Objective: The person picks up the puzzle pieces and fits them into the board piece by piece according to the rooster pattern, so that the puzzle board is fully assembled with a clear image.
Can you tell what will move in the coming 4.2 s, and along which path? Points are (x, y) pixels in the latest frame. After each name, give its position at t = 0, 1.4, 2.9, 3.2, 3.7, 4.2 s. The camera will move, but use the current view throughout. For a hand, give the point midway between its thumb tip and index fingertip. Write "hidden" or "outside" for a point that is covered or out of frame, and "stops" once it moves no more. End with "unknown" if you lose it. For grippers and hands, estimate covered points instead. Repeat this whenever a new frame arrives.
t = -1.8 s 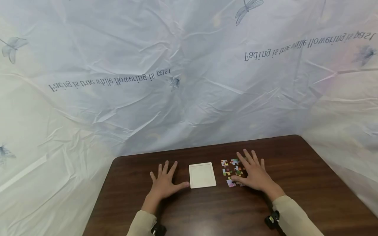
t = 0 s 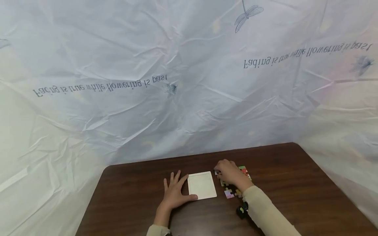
purple and yellow corner puzzle piece: (218, 173) (199, 176) (195, 177) stops
right hand: (217, 175) (196, 179) (193, 182) stops

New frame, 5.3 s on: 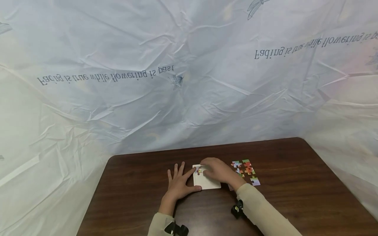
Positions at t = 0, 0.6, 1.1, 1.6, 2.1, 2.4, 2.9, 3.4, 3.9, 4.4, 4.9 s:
light blue edge puzzle piece: (236, 164) (236, 164) (236, 164) (234, 165) (234, 165) (233, 166) (233, 165) (232, 165) (232, 164) (230, 164) (220, 165)
right hand: (203, 170) (223, 165) (236, 166) (234, 168) (235, 168) (235, 170) (235, 170) (234, 169) (234, 169) (231, 168) (219, 169)

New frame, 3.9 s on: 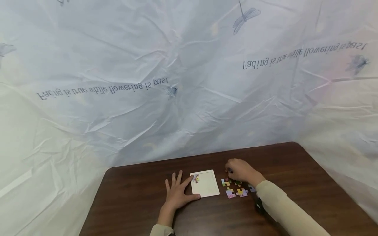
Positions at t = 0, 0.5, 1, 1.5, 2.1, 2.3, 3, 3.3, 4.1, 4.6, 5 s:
light blue edge puzzle piece: (229, 170) (227, 171) (217, 172) (204, 178) stops
right hand: (231, 176) (228, 175) (216, 176) (205, 182) (202, 182) (201, 182) (202, 183) (201, 182) (206, 174) (238, 169) (241, 170)

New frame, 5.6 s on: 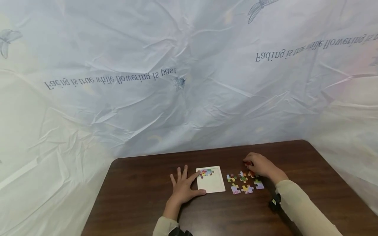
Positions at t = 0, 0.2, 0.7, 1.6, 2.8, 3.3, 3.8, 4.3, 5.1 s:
green and red corner puzzle piece: (247, 164) (247, 164) (247, 164) (230, 164) (215, 167) (213, 166) (213, 167) stops
right hand: (248, 166) (247, 166) (247, 167) (230, 167) (215, 170) (214, 170) (213, 170) (214, 172) (214, 173)

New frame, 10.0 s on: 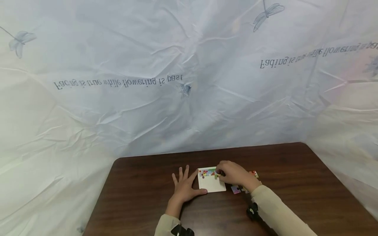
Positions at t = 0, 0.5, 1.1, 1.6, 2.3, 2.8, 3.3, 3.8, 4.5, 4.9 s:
lavender and green edge puzzle piece: (218, 176) (218, 187) (211, 191) (210, 191) (205, 185) (206, 184) (207, 191) (209, 194) stops
right hand: (220, 177) (219, 189) (212, 194) (211, 194) (207, 186) (206, 186) (207, 192) (209, 197) stops

